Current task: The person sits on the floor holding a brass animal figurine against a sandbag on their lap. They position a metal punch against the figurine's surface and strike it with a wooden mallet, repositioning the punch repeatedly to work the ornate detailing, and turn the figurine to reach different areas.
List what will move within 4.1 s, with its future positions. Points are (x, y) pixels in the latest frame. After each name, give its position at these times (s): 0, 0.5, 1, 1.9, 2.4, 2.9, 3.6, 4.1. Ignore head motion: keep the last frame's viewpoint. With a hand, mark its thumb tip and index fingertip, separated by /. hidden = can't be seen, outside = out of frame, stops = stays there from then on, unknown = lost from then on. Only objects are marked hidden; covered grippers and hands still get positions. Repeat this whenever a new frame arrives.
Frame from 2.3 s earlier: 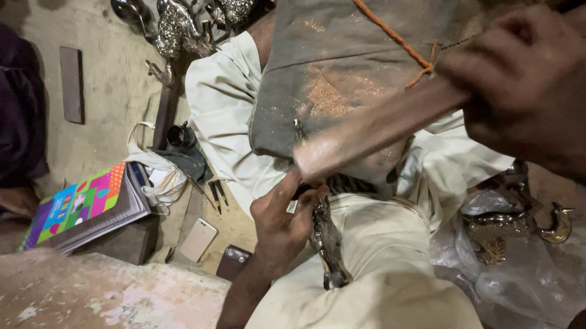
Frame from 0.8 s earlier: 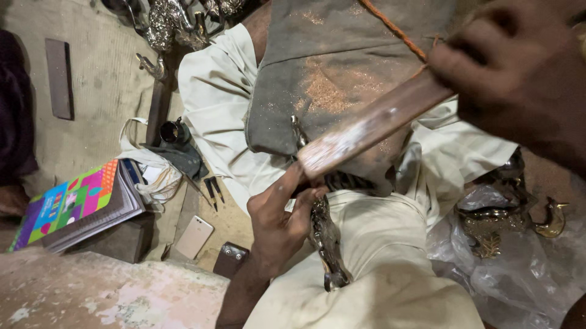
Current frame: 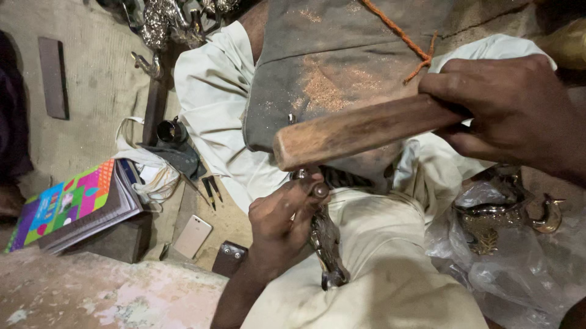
wooden mallet stick: (375, 126) (412, 106) (344, 152) (344, 149) (344, 152) (350, 148) (420, 65) (424, 80)
left hand: (316, 200)/(316, 182) (310, 202)/(313, 177) (305, 212)/(309, 185) (312, 197)/(316, 177) (317, 196)/(317, 178) (317, 195)/(320, 176) (316, 196)/(316, 167) (322, 199)/(316, 172)
right hand: (447, 128)/(427, 86) (457, 140)/(441, 104) (401, 156)/(396, 129) (396, 136)/(396, 110) (398, 141)/(393, 117) (410, 129)/(404, 110) (424, 118)/(425, 78) (446, 106)/(430, 66)

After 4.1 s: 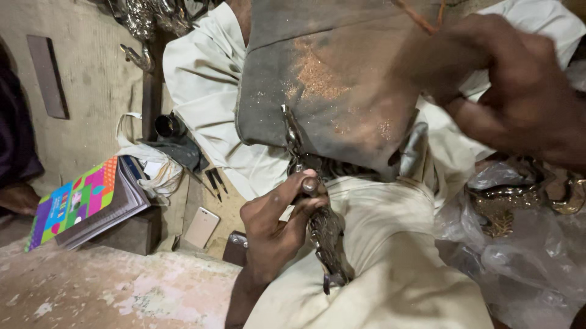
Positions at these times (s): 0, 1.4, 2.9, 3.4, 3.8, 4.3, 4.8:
wooden mallet stick: (426, 64) (386, 23) outside outside outside outside outside
metal punch: (309, 186) (285, 162) hidden hidden hidden (267, 46) outside
brass horse figurine: (323, 225) (323, 225) (356, 143) (345, 106) stops
orange cord: (401, 8) (401, 8) (401, 8) outside outside (358, 67) (360, 48)
left hand: (316, 200)/(307, 173) (297, 173)/(275, 142) (356, 195)/(335, 168) (373, 49)/outside outside (286, 87)/(283, 44) (334, 38)/(319, 16)
right hand: (451, 92)/(431, 48) (454, 58)/(425, 14) (469, 17)/outside outside outside (437, 66)/outside (412, 65)/(430, 11)

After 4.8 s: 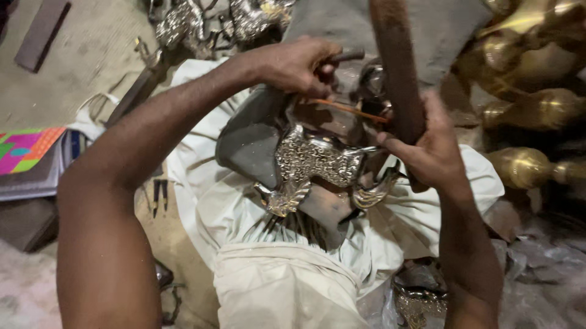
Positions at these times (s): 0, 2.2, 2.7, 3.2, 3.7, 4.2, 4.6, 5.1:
wooden mallet stick: (398, 73) (407, 87) (392, 97) (372, 133) (358, 153) (399, 110) (392, 115) (360, 153)
metal punch: (341, 58) (229, 67) (263, 164) (276, 176) (272, 181) (279, 174) stops
orange cord: (348, 109) (316, 102) (296, 104) stops
left hand: (331, 97)/(325, 78) (240, 77)/(239, 69) (258, 182)/(269, 157) (266, 179)/(277, 164) (264, 183)/(275, 159) (264, 182)/(277, 160) (264, 180)/(277, 159) (261, 178)/(279, 162)
right hand: (380, 139)/(400, 107) (373, 146)/(400, 109) (380, 170)/(402, 143) (378, 185)/(393, 146) (384, 176)/(386, 161) (380, 173)/(386, 157) (370, 176)/(372, 159) (383, 179)/(382, 157)

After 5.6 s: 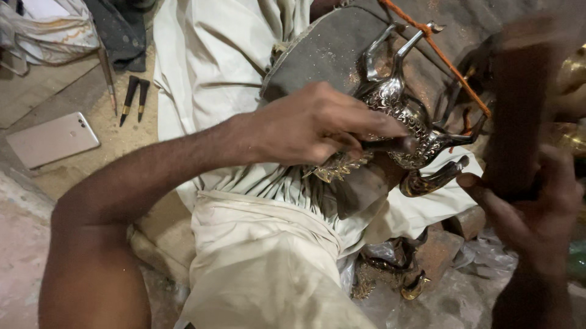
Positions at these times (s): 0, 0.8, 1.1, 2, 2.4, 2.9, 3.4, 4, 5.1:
wooden mallet stick: (520, 110) (561, 169) (564, 167) (455, 139) (499, 111) (569, 127) (576, 132) (464, 109) (522, 97)
metal punch: (389, 144) (393, 141) (392, 141) (379, 138) (388, 131) (389, 129) (388, 130) (381, 133) (377, 116)
left hand: (349, 129)/(402, 135) (356, 141)/(407, 128) (358, 137)/(407, 128) (352, 126)/(411, 121) (365, 137)/(401, 117) (364, 135)/(404, 111) (362, 136)/(399, 113) (362, 142)/(390, 120) (364, 130)/(390, 97)
right hand: (469, 182)/(513, 158) (469, 180)/(499, 164) (468, 186)/(496, 167) (476, 204)/(505, 181) (472, 172)/(529, 126) (479, 152)/(510, 119) (487, 151)/(536, 115) (481, 159)/(510, 146) (484, 160)/(526, 113)

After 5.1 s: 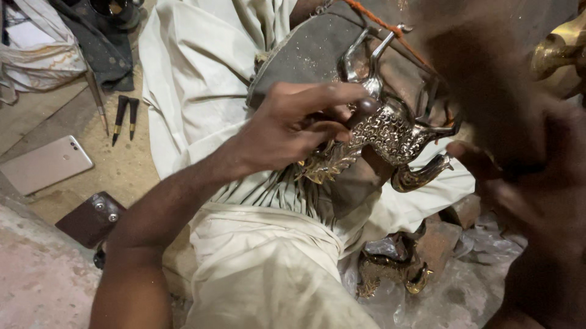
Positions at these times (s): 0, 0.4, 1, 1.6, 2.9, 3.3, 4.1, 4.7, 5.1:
wooden mallet stick: (490, 87) (502, 97) (462, 81) (548, 71) (490, 82) (561, 76) (579, 96) (505, 84) (470, 112)
metal punch: (357, 116) (366, 118) (368, 120) (368, 120) (358, 103) (360, 106) (362, 104) (362, 106) (345, 85)
left hand: (347, 131)/(367, 97) (347, 132)/(368, 110) (350, 129)/(378, 103) (346, 132)/(377, 104) (344, 120)/(365, 79) (344, 123)/(365, 88) (338, 114)/(372, 79) (334, 114)/(376, 83) (345, 109)/(366, 79)
right hand: (463, 150)/(495, 102) (469, 135)/(488, 104) (481, 135)/(497, 114) (478, 151)/(491, 128) (499, 139)/(534, 102) (495, 118)/(523, 72) (520, 115)/(533, 91) (517, 126)/(531, 94) (512, 150)/(533, 118)

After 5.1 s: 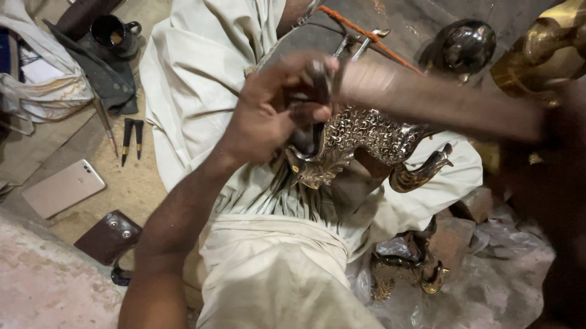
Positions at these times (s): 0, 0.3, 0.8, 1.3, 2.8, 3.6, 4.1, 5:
wooden mallet stick: (453, 105) (466, 75) (544, 57) (419, 80) (437, 97) (558, 82) (568, 89) (427, 92)
metal punch: (320, 91) (362, 106) (363, 104) (357, 111) (358, 114) (361, 110) (362, 111) (354, 104)
left hand: (325, 114)/(337, 84) (348, 119)/(370, 84) (351, 128)/(367, 79) (350, 128)/(365, 84) (345, 124)/(367, 94) (339, 123)/(367, 93) (338, 121)/(370, 96) (339, 112)/(345, 98)
right hand: (500, 139)/(515, 106) (492, 137)/(515, 113) (479, 94)/(494, 77) (478, 113)/(489, 84) (483, 153)/(489, 106) (471, 150)/(480, 113) (476, 152)/(483, 112) (485, 153)/(492, 102)

